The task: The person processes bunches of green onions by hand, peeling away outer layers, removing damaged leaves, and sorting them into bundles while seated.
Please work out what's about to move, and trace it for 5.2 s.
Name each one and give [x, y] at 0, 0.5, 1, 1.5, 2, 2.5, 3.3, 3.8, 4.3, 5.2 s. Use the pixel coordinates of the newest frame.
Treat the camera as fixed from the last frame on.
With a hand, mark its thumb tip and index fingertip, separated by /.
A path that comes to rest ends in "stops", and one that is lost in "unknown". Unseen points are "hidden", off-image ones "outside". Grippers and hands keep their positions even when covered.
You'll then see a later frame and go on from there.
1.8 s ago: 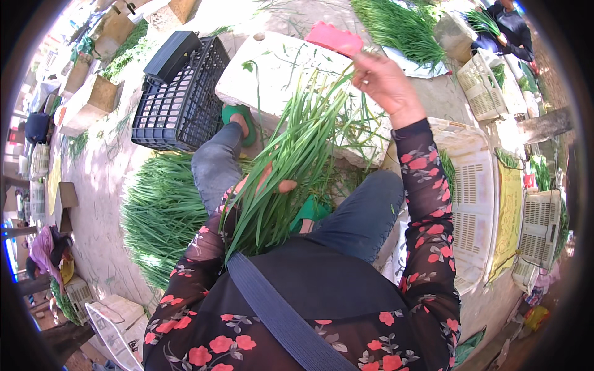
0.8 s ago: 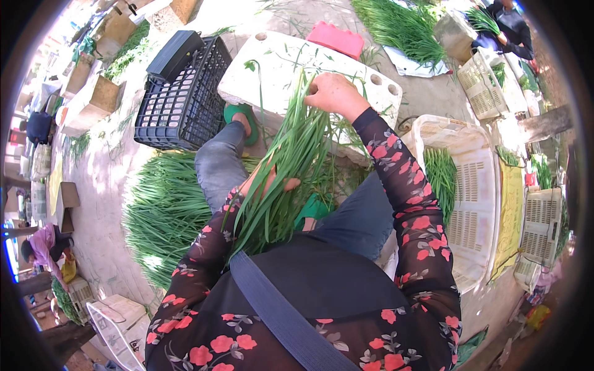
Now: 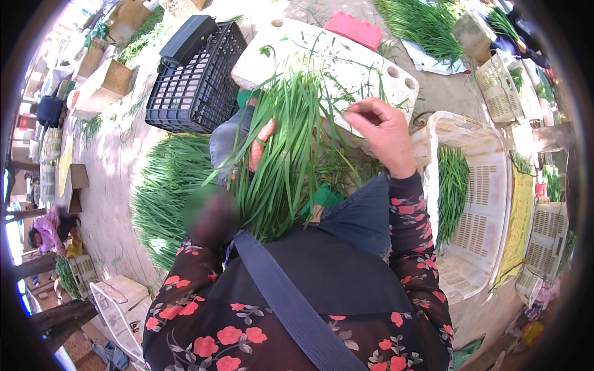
bunch of green onions: [283, 150] [282, 142] [300, 140] stops
left hand: [269, 122]/[298, 123] [283, 121]/[301, 124] [309, 145]/[314, 130] [301, 156]/[311, 142] [298, 150]/[310, 139] [296, 150]/[309, 142] [297, 147]/[312, 143] [296, 144]/[312, 143] [292, 137]/[311, 140] [280, 111]/[320, 130]
right hand: [352, 115]/[352, 111] [314, 143]/[316, 141] [358, 80]/[358, 74] [350, 95]/[350, 91] [352, 95]/[348, 88] [407, 74]/[406, 72] [391, 74]/[391, 75] [403, 61]/[398, 61] [388, 79]/[381, 71] [397, 71]/[398, 67]

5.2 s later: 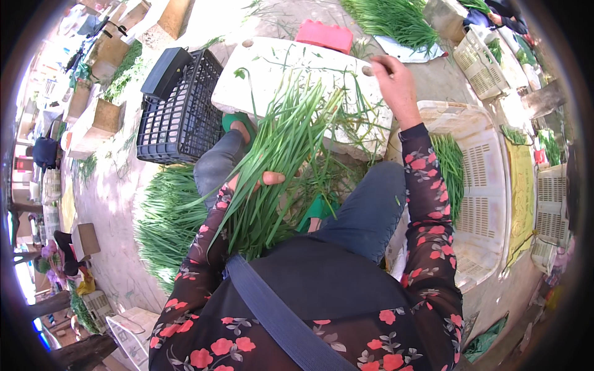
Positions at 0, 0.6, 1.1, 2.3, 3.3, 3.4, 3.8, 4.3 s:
bunch of green onions: [273, 162] [261, 161] [246, 156] [253, 158] [251, 158] [249, 157] [245, 156] [235, 151]
left hand: [252, 136]/[294, 146] [259, 161]/[284, 156] [231, 171]/[264, 172] [230, 174]/[290, 167] [241, 169]/[285, 170] [240, 172]/[281, 168] [233, 176]/[281, 169] [221, 191]/[258, 144]
right hand: [362, 71]/[363, 67] [401, 72]/[398, 68] [360, 108]/[364, 101] [283, 106]/[280, 94] [356, 50]/[336, 53] [318, 88]/[313, 87] [299, 122]/[294, 122] [299, 85]/[297, 72]

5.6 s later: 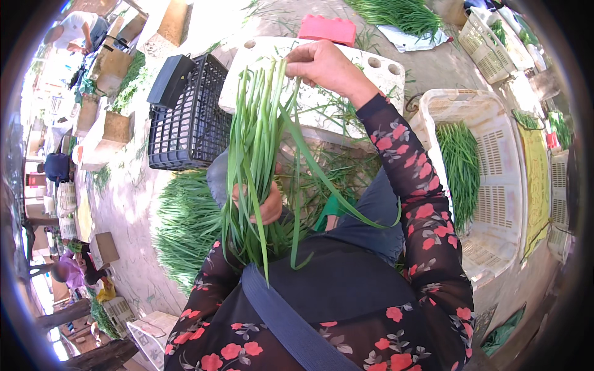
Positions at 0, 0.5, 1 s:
bunch of green onions: [253, 160] [240, 151] [228, 155]
left hand: [232, 196]/[280, 166] [212, 196]/[252, 154] [214, 187]/[249, 166]
right hand: [290, 65]/[286, 59] [345, 117]/[355, 122] [363, 117]/[360, 112]

